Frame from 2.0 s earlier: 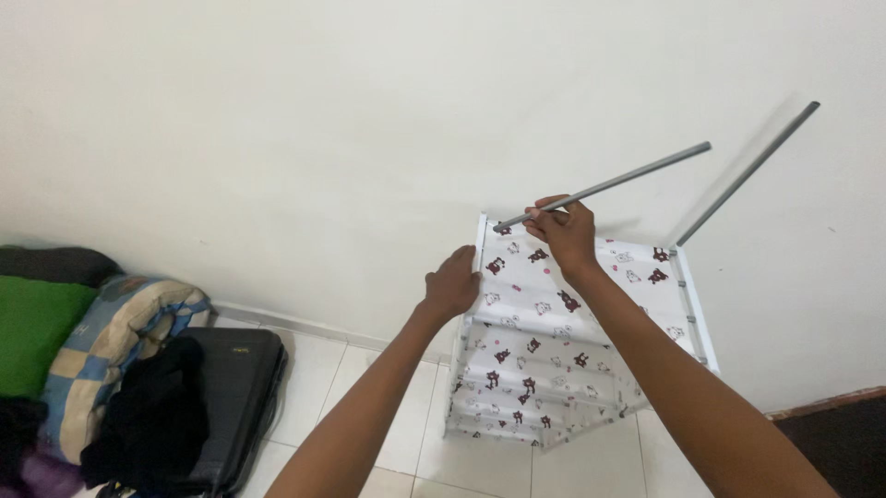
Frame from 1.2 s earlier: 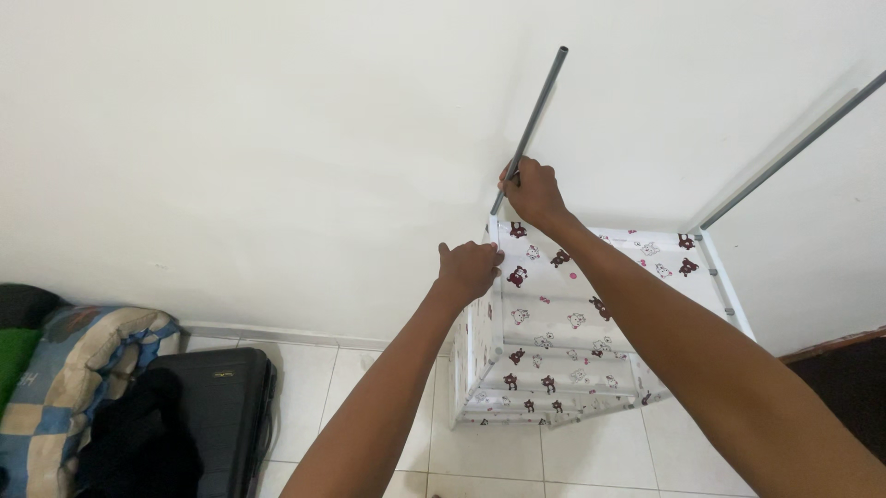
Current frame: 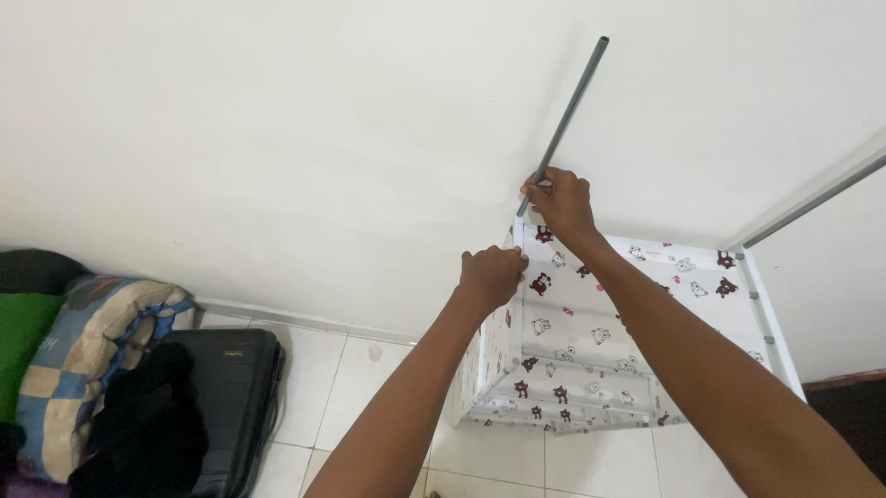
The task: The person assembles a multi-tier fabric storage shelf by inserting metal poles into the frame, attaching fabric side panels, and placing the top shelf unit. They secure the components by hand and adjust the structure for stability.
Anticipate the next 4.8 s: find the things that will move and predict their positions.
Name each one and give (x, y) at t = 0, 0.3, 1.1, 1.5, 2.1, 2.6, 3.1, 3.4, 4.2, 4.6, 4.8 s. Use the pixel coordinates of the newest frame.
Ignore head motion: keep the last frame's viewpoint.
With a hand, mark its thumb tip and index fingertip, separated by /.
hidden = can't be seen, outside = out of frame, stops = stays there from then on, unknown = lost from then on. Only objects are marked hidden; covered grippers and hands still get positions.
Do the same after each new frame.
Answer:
left hand: (520, 275)/(519, 264) (515, 273)/(518, 257) (873, 439)/(863, 426) outside unknown
right hand: (525, 189)/(528, 188) (524, 193)/(525, 192) outside unknown

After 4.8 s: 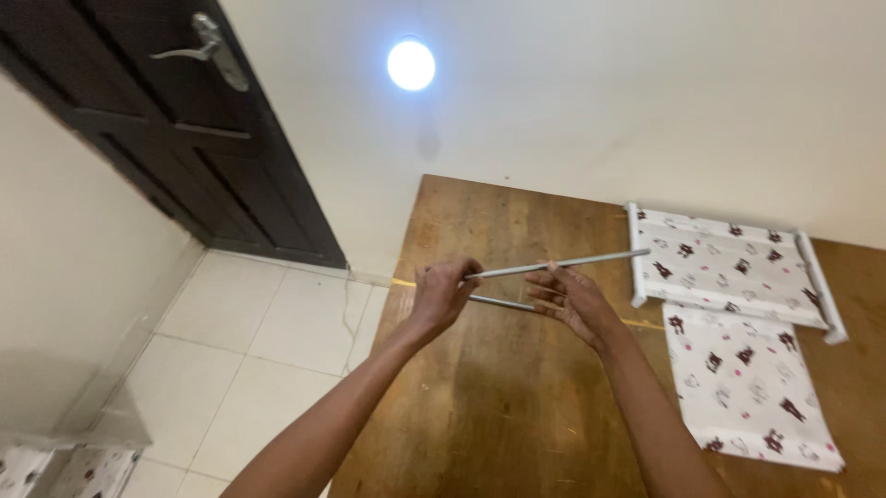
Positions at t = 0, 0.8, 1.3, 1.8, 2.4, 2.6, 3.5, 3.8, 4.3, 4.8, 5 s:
gray metal pole: (556, 266) (114, 286) outside outside outside outside outside outside outside stops
left hand: (478, 281)/(475, 275) (61, 392)/(60, 382) outside outside outside outside outside outside outside outside outside
right hand: (554, 267)/(544, 273) (148, 289)/(148, 295) outside outside outside outside outside outside outside outside (80, 240)/(107, 211)

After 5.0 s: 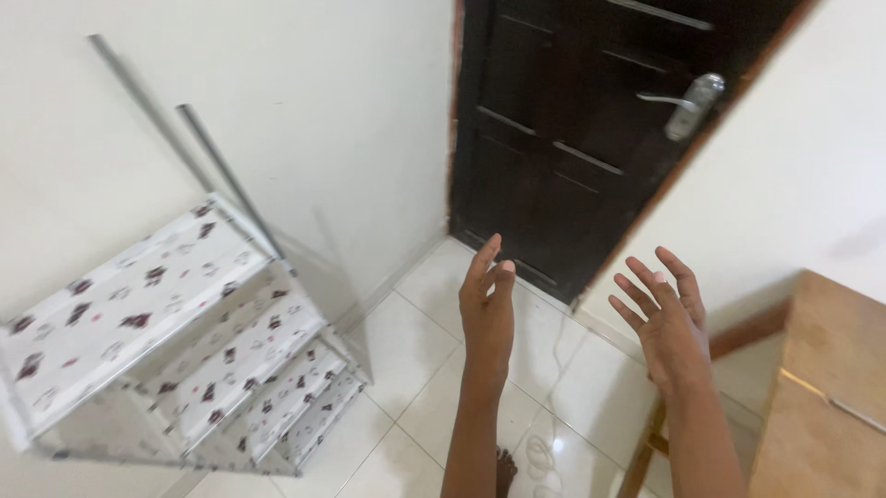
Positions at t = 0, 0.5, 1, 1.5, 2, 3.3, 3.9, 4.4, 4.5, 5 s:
gray metal pole: (858, 415) (858, 415) (858, 415) (858, 415) outside (693, 364) (211, 353) outside outside outside
left hand: (512, 263)/(500, 239) (762, 378)/(758, 344) (882, 439)/(865, 403) (767, 437)/(771, 410) (831, 434)/(832, 432) (538, 439)/(524, 425) outside outside outside outside
right hand: (654, 276)/(657, 255) outside outside outside outside (588, 367)/(578, 365) (161, 439)/(157, 433) outside outside outside

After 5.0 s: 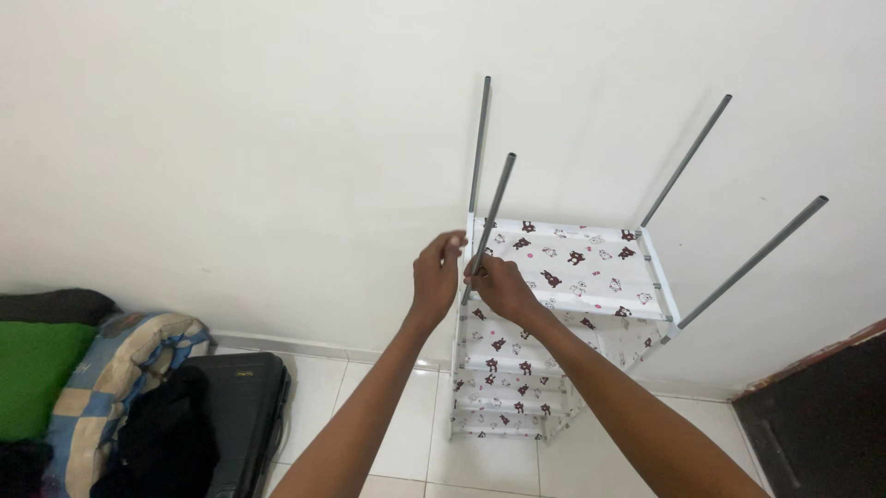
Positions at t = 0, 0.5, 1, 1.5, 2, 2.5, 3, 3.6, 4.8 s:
gray metal pole: (489, 228) (473, 235) (481, 235) (480, 233) (470, 231) (460, 232) (515, 280) stops
left hand: (456, 239)/(463, 233) (485, 224)/(491, 221) (492, 229)/(498, 224) (476, 291)/(469, 288) (471, 288)/(469, 292) (465, 281)/(459, 281) (612, 309)/(563, 268) outside unknown
right hand: (468, 278)/(473, 276) (466, 290)/(472, 288) (471, 293)/(473, 285) (526, 310)/(534, 281) (522, 308)/(535, 277) (556, 296)/(555, 279) (832, 369)/(837, 349) outside unknown

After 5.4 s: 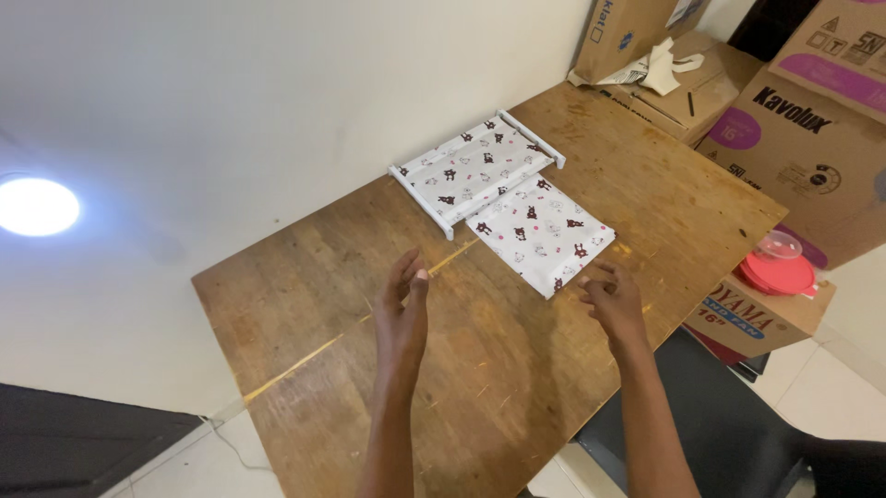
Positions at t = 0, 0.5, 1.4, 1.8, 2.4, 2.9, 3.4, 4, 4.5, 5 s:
bear-print fabric side panel: (541, 232) (548, 227) (578, 106) (414, 158) outside hidden hidden hidden hidden hidden
left hand: (421, 274)/(412, 255) (502, 209)/(490, 198) (520, 143)/(514, 119) (385, 228)/(374, 210) outside unknown
right hand: (585, 278)/(595, 262) (574, 260)/(587, 264) (582, 112)/(574, 128) (463, 202)/(458, 201) (164, 429)/(158, 423) outside unknown

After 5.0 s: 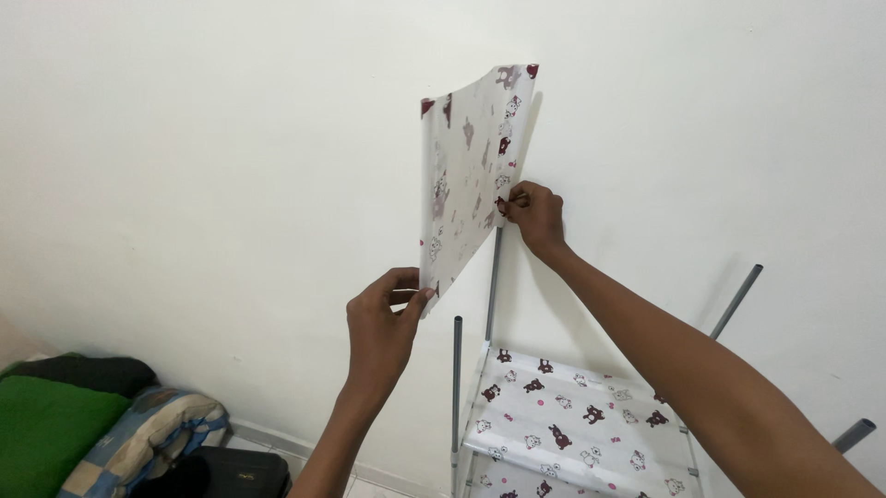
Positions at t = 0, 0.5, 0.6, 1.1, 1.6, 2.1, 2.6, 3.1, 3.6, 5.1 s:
bear-print fabric side panel: (471, 176) (449, 197) (447, 200) (445, 208) (448, 193) (449, 188) (450, 184) (447, 187) (446, 191) (469, 270)
left hand: (428, 290)/(425, 277) (433, 321)/(432, 309) (440, 324)/(438, 303) (435, 315)/(432, 306) (443, 280)/(437, 269) (445, 279)/(440, 268) (448, 278)/(442, 269) (452, 279)/(442, 275) (456, 301)/(444, 294) (450, 332)/(437, 325)
right hand: (503, 204)/(507, 203) (499, 210)/(505, 211) (498, 211)/(503, 212) (495, 229)/(497, 228) (472, 250)/(478, 250) (450, 339)/(473, 332) (448, 332)/(469, 341) (447, 331)/(468, 339) (481, 312)/(491, 309) (487, 241)/(494, 240)

